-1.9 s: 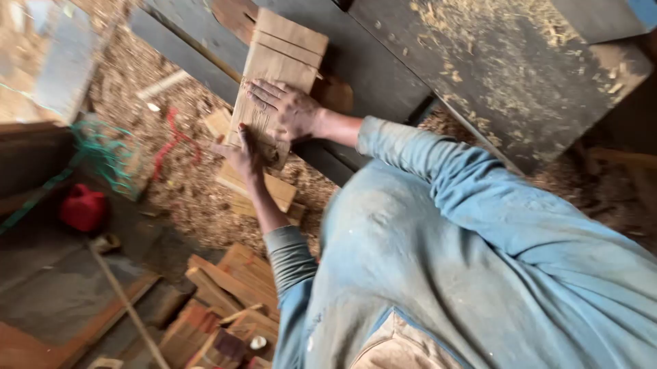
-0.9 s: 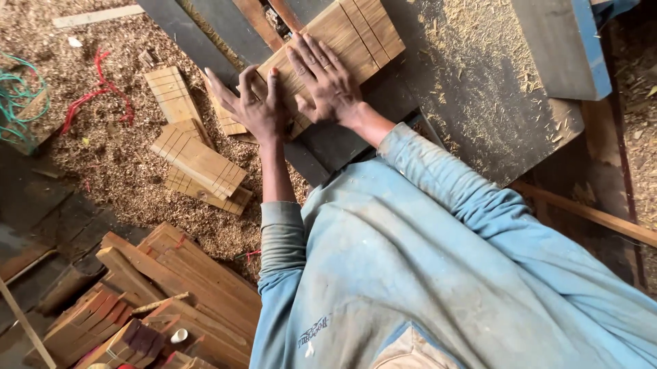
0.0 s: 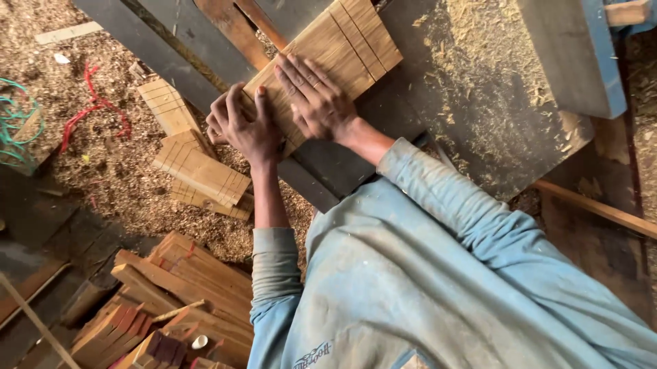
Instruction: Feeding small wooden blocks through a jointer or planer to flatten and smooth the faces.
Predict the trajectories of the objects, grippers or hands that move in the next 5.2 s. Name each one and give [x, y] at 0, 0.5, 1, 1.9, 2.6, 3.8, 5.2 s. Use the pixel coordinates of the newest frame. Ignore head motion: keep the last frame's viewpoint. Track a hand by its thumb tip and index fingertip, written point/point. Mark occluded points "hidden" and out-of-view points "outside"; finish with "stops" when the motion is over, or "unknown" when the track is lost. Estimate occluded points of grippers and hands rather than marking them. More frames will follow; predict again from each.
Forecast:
wooden block with saw grooves: [318, 72] [321, 68] [320, 63] [307, 54] [298, 41] [326, 159] [342, 121]
left hand: [263, 89]/[246, 88] [260, 83]/[242, 81] [258, 80]/[240, 81] [245, 77]/[227, 78] [305, 131]/[227, 95] [308, 233]/[269, 180] [305, 155]/[276, 147]
right hand: [296, 101]/[282, 64] [293, 95]/[281, 55] [297, 89]/[281, 52] [286, 78]/[267, 42] [309, 124]/[281, 98] [404, 202]/[395, 193] [318, 160]/[323, 117]

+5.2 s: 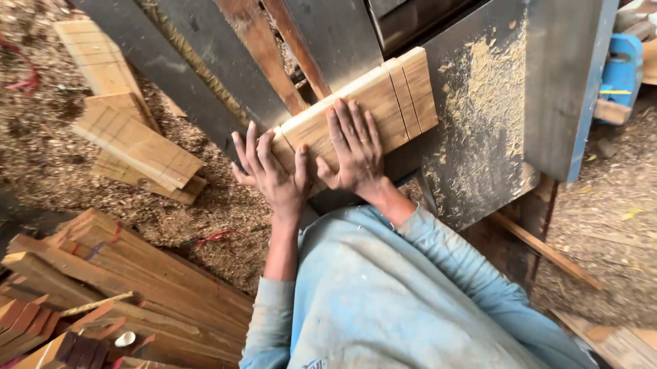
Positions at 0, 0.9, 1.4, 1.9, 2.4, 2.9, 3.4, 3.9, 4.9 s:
wooden block with saw grooves: [354, 118] [352, 110] [351, 100] [358, 84] [376, 72] [379, 77] [383, 74] [378, 73] [361, 57]
left hand: [303, 147]/[269, 133] [304, 139]/[269, 118] [306, 134]/[273, 115] [301, 117]/[271, 101] [302, 108]/[273, 87] [303, 98]/[269, 76] [317, 97]/[277, 72] [320, 95]/[275, 69] [306, 93]/[260, 68]
right hand: [319, 156]/[334, 109] [319, 148]/[323, 107] [319, 141]/[322, 99] [318, 128]/[321, 86] [322, 118]/[326, 73] [323, 110]/[331, 62] [327, 109]/[334, 58] [328, 104]/[338, 53] [315, 101]/[325, 42]

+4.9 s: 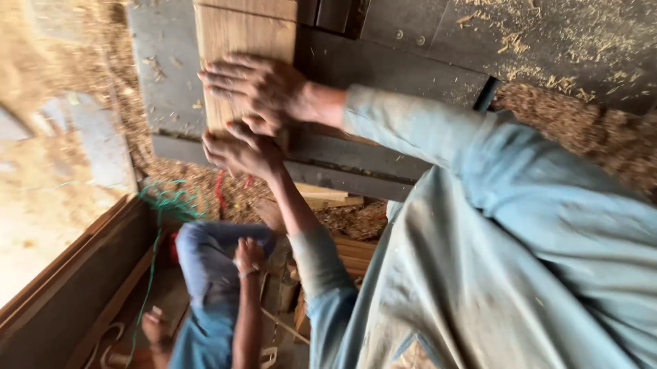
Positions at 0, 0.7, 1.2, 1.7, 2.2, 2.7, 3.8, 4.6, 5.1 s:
wooden block with saw grooves: [246, 56] [237, 92] [270, 162] [269, 158] [301, 159] [303, 144] [312, 140] [298, 134] [291, 125]
left hand: [227, 122]/[205, 130] [273, 163]/[234, 138] [244, 243]/[266, 206] [226, 214]/[241, 206] [261, 192]/[272, 189] [268, 189]/[266, 178] [309, 176]/[252, 197] [289, 168]/[254, 175] [279, 166]/[247, 175]
right hand: [233, 122]/[208, 82] [440, 156]/[424, 148] [440, 132]/[423, 122] [394, 156]/[376, 149] [366, 139]/[349, 132] [300, 92]/[301, 94] [312, 173]/[287, 132] [293, 166]/[268, 133] [281, 163]/[257, 131]

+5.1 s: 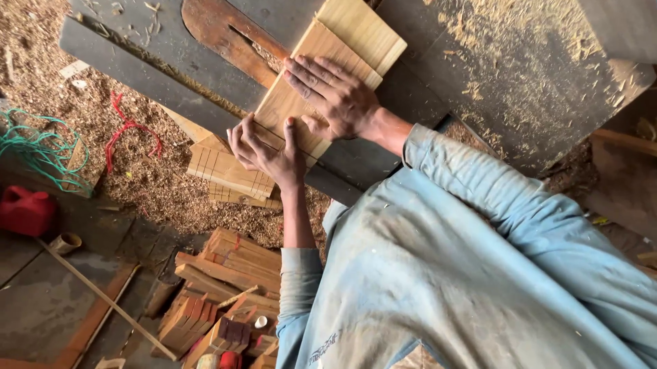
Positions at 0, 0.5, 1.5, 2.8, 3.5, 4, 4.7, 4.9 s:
wooden block with saw grooves: [326, 80] [325, 77] [311, 53] [261, 67] [303, 128] [372, 133] [360, 119] [356, 115]
left hand: [290, 121]/[249, 117] [282, 116]/[243, 114] [268, 99]/[234, 99] [255, 111]/[210, 122] [278, 178]/[254, 179] [322, 145]/[298, 141] [319, 151]/[296, 151] [320, 153]/[295, 152]
right hand: [303, 115]/[291, 70] [304, 102]/[286, 75] [276, 108]/[264, 62] [251, 124]/[215, 89] [391, 189]/[376, 176] [358, 160]/[349, 130] [350, 145]/[336, 122] [344, 156]/[335, 122]

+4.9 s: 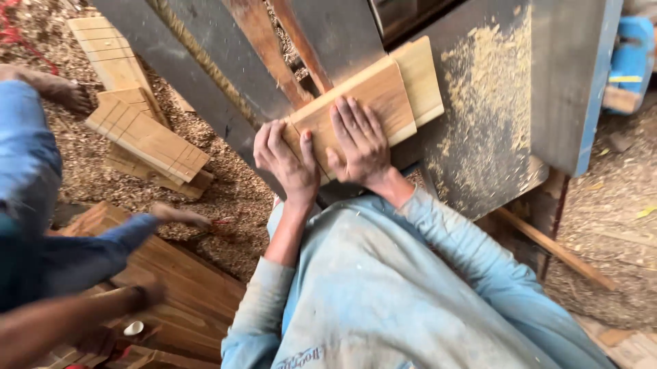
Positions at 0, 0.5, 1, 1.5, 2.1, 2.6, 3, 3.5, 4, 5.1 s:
wooden block with saw grooves: [361, 108] [353, 98] [354, 93] [353, 83] [367, 74] [380, 67] [380, 72] [387, 62] [387, 62] [368, 44]
left hand: [306, 133]/[279, 121] [301, 128]/[274, 116] [296, 122]/[269, 114] [296, 114]/[268, 105] [295, 101]/[270, 92] [302, 96]/[276, 88] [304, 92]/[275, 82] [310, 85]/[275, 78] [317, 81]/[279, 73] [308, 99]/[256, 49]
right hand: [330, 145]/[336, 106] [323, 143]/[329, 100] [319, 134]/[323, 94] [320, 127]/[325, 86] [324, 113]/[327, 73] [333, 110]/[332, 67] [336, 107]/[338, 62] [339, 100]/[338, 54] [340, 97]/[341, 48] [348, 142]/[319, 110]

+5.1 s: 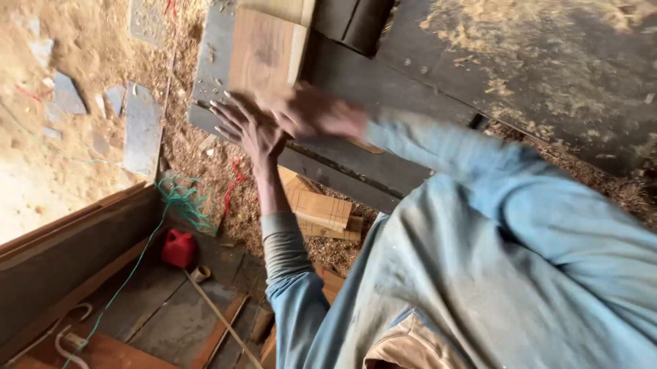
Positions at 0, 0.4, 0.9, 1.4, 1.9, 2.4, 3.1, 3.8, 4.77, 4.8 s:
wooden block with saw grooves: [269, 49] [278, 102] [341, 142] [320, 150] [319, 127] [319, 128] [314, 129] [320, 117] [325, 111] [326, 111]
left hand: [280, 109]/[220, 97] [267, 154]/[276, 147] [332, 199]/[341, 178] [368, 176]/[369, 170] [390, 136]/[382, 126] [497, 190]/[517, 126] [370, 179]/[354, 153] [295, 149]/[265, 153] [332, 156]/[281, 143] [335, 157]/[281, 143]
right hand: [277, 112]/[258, 106] [416, 172]/[404, 165] [352, 153]/[344, 126] [309, 134]/[300, 115] [318, 144]/[292, 116] [316, 137]/[294, 114] [317, 137]/[302, 111] [312, 135]/[295, 108] [312, 147]/[297, 111] [312, 146]/[297, 111]

